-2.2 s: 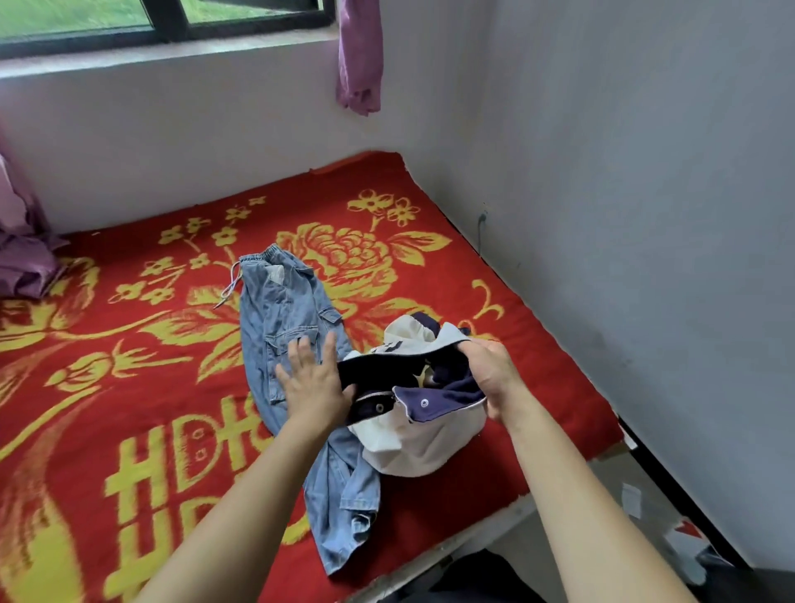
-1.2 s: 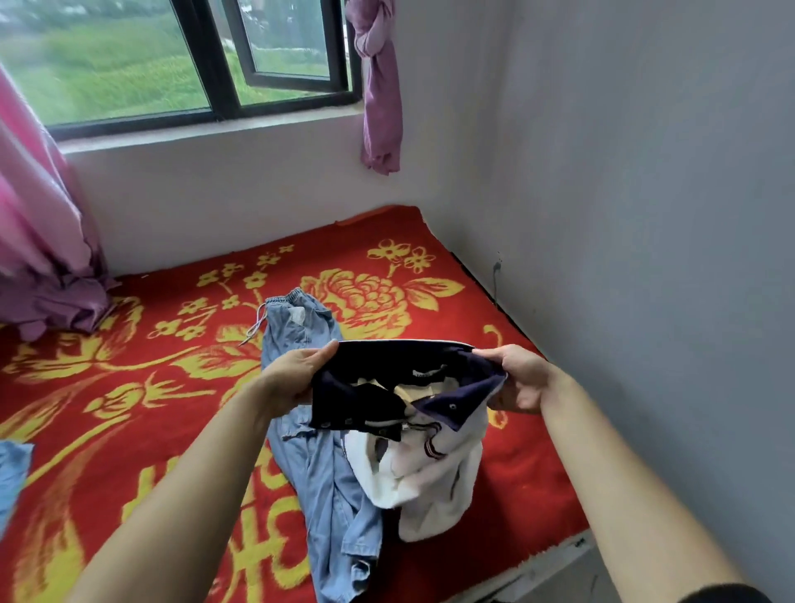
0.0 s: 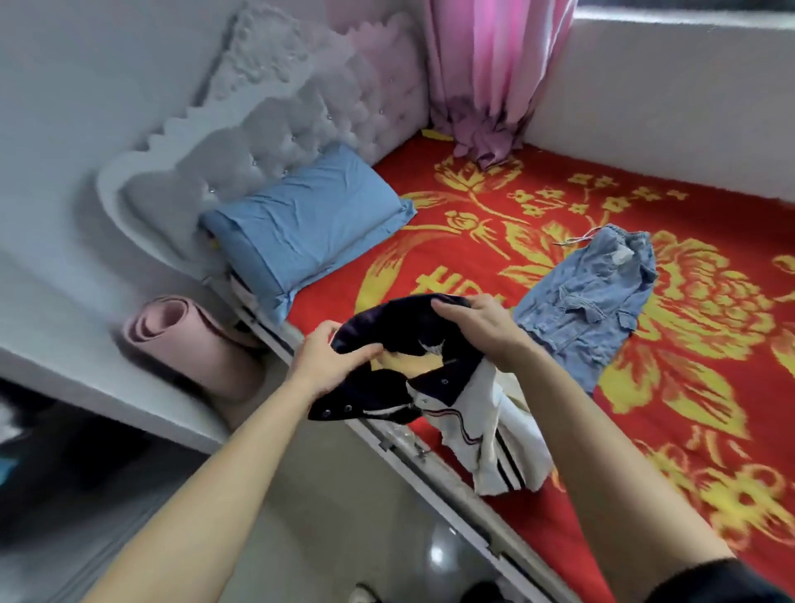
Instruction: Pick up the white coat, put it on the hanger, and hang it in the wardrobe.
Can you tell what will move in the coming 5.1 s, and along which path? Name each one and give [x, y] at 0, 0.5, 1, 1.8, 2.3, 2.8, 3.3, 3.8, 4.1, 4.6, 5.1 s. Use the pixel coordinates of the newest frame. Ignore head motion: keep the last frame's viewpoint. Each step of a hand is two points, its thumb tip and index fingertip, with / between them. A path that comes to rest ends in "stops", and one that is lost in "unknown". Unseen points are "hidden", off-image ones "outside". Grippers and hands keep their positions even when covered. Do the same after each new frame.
white coat with navy collar: [447, 392] [105, 497] outside outside outside outside outside outside outside outside outside
left hand: [380, 346]/[353, 342] outside/[18, 479] outside outside outside outside outside outside outside outside outside
right hand: [433, 307]/[450, 339] [17, 397]/[60, 416] outside outside outside outside outside outside outside outside outside

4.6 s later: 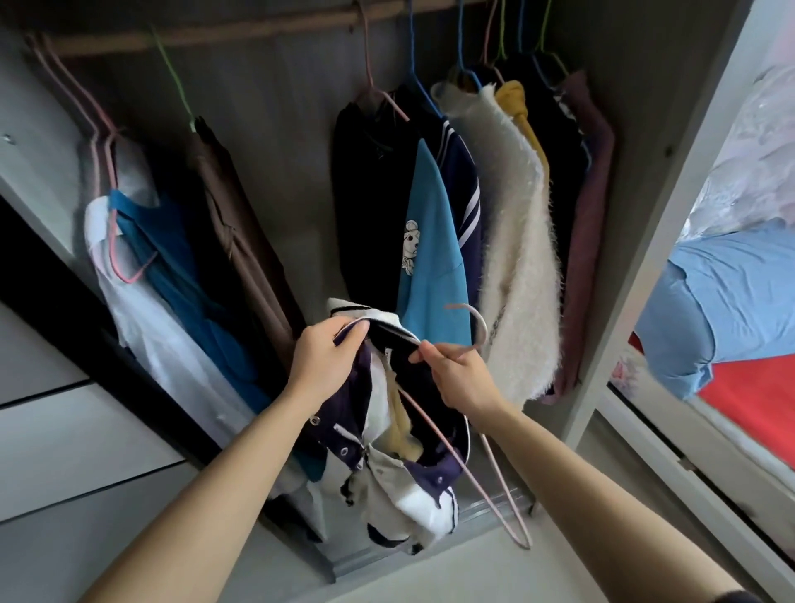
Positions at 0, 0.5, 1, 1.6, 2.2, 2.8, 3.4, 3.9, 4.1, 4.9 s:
white coat with navy collar: [391, 441] [400, 439] [406, 422] [402, 421] [392, 395] [380, 402] [371, 388] [380, 396] [390, 405] [413, 424]
pink clothes hanger: [450, 395] [447, 377] [457, 369] [446, 348] [422, 292] [403, 302] [358, 305] [372, 307] [375, 311] [402, 327]
left hand: [360, 322]/[370, 331] [396, 312]/[411, 308] [390, 280]/[351, 320] [414, 265]/[392, 312] [367, 230]/[355, 274] [348, 239]/[332, 287] [299, 259]/[297, 290] [308, 265]/[305, 302] [325, 271]/[322, 305] [435, 317]/[378, 333]
right hand: [425, 338]/[411, 359] [418, 324]/[406, 346] [439, 331]/[456, 353] [484, 307]/[476, 350] [477, 351]/[495, 338] [483, 371]/[478, 376] [521, 358]/[508, 373] [555, 354]/[541, 365] [564, 335]/[552, 350] [565, 325]/[587, 342]

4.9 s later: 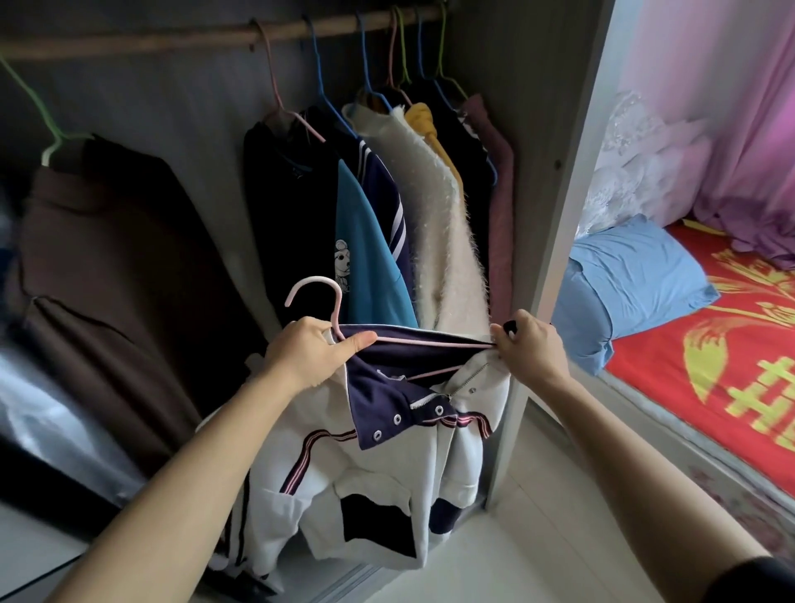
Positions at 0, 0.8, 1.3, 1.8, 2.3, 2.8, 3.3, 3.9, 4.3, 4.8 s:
white coat with navy collar: [366, 448] [374, 461] [359, 459] [362, 442] [397, 437] [370, 396] [365, 370] [357, 348] [364, 335] [331, 277]
pink clothes hanger: [342, 348] [335, 359] [344, 354] [324, 351] [363, 331] [345, 291] [322, 216] [303, 208] [292, 174] [250, 90]
left hand: [376, 334]/[318, 359] [368, 342]/[337, 373] [372, 338]/[319, 367] [354, 335]/[321, 360] [354, 350]/[359, 323] [311, 280]/[306, 261] [211, 195]/[233, 211] [186, 207]/[185, 247] [164, 237]/[178, 221] [131, 134]/[108, 102]
right hand: [496, 325]/[516, 338] [481, 332]/[502, 347] [507, 377]/[509, 375] [452, 327]/[470, 345] [404, 319]/[409, 323] [445, 266]/[439, 265] [426, 226]/[446, 239] [380, 228]/[415, 245] [339, 178]/[373, 197] [286, 91]/[306, 109]

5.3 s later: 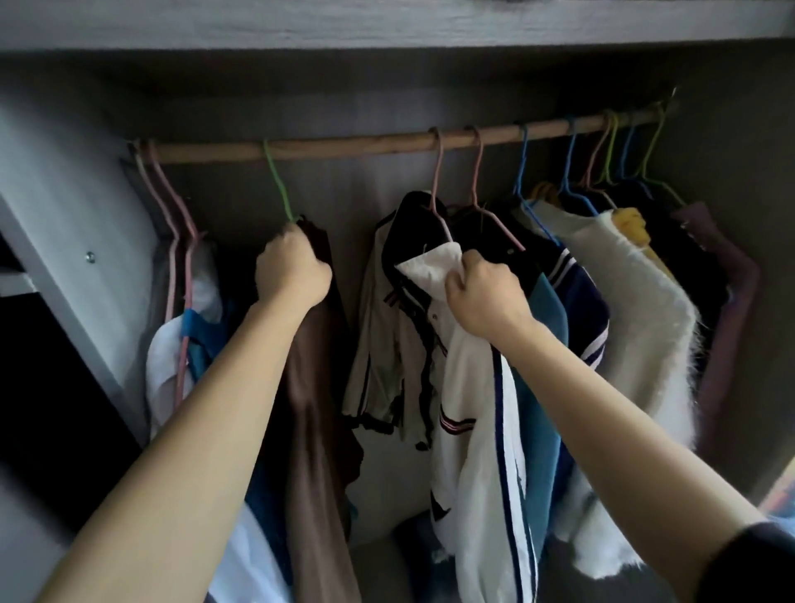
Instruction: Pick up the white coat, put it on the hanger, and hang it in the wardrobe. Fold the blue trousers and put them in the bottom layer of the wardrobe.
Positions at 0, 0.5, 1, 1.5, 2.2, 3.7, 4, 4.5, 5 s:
white coat with navy collar: [453, 398] [478, 443] [478, 443] hidden hidden hidden hidden hidden hidden
left hand: [303, 258]/[289, 239] [354, 307]/[333, 258] [630, 432]/[595, 365] unknown
right hand: [454, 270]/[468, 280] [493, 310]/[509, 290] outside unknown

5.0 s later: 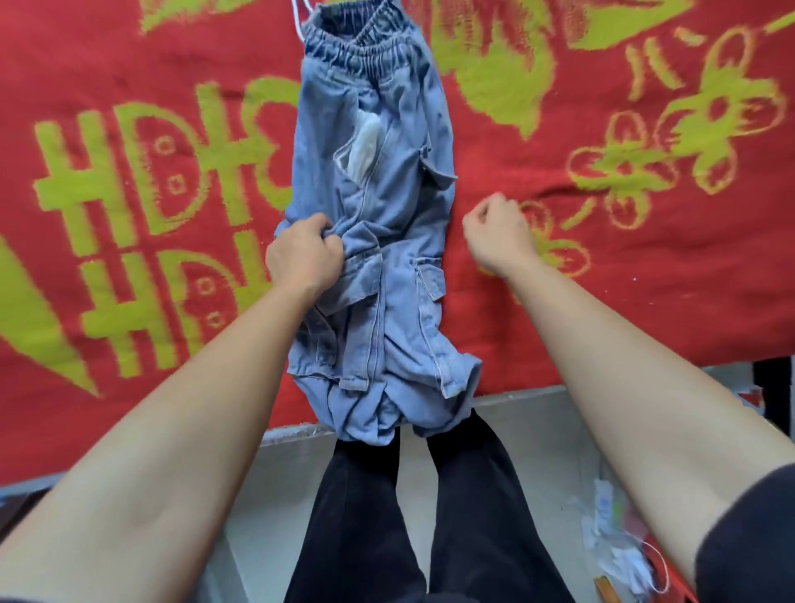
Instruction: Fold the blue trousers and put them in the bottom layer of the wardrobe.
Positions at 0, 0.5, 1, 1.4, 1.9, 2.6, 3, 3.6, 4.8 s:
blue denim cargo trousers: [373, 255] [356, 289] [363, 308] [358, 314] [420, 306] hidden hidden [388, 544] hidden
left hand: [326, 236]/[328, 232] [272, 186]/[251, 196] [315, 225]/[322, 228] [256, 241]/[279, 219] unknown
right hand: [473, 214]/[479, 217] [410, 301]/[386, 284] [442, 198]/[444, 158] [426, 192]/[405, 151] unknown

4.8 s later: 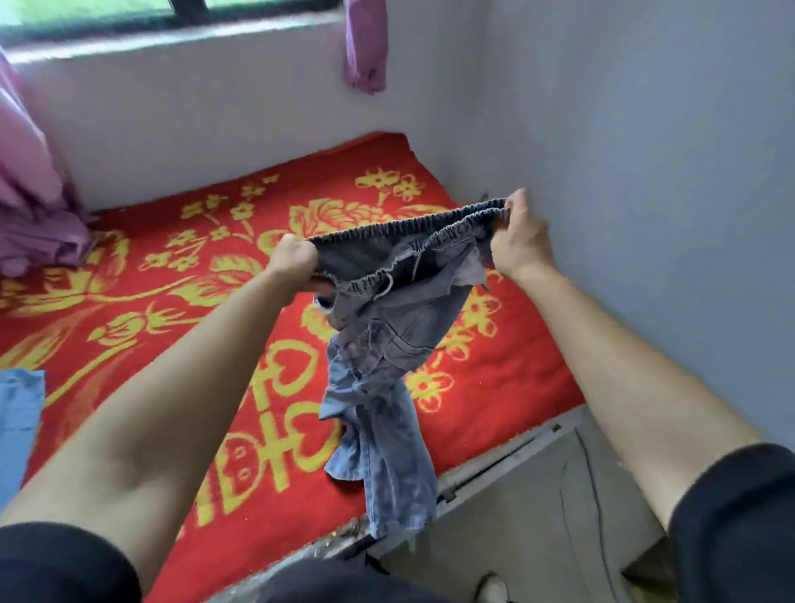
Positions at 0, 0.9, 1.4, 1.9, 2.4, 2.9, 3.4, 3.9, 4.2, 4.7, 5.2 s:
blue denim cargo trousers: [385, 354] [391, 231] [293, 137] [216, 40] [351, 349] [396, 422] [388, 431] [373, 426] [371, 417] [374, 405] [365, 382]
left hand: [306, 260]/[314, 257] [153, 0]/outside outside outside [312, 420]/[298, 413] [381, 571]/[367, 564] outside outside/[350, 586] [353, 579]/[343, 569] [363, 494]/[353, 485] [336, 374]/[317, 358]
right hand: [509, 231]/[506, 212] [552, 58]/outside outside outside [453, 346]/[444, 343] [515, 506]/[499, 491] [526, 518]/[516, 504] [482, 503]/[494, 494] [483, 504]/[475, 498] [459, 427]/[453, 428] [406, 341]/[415, 325]

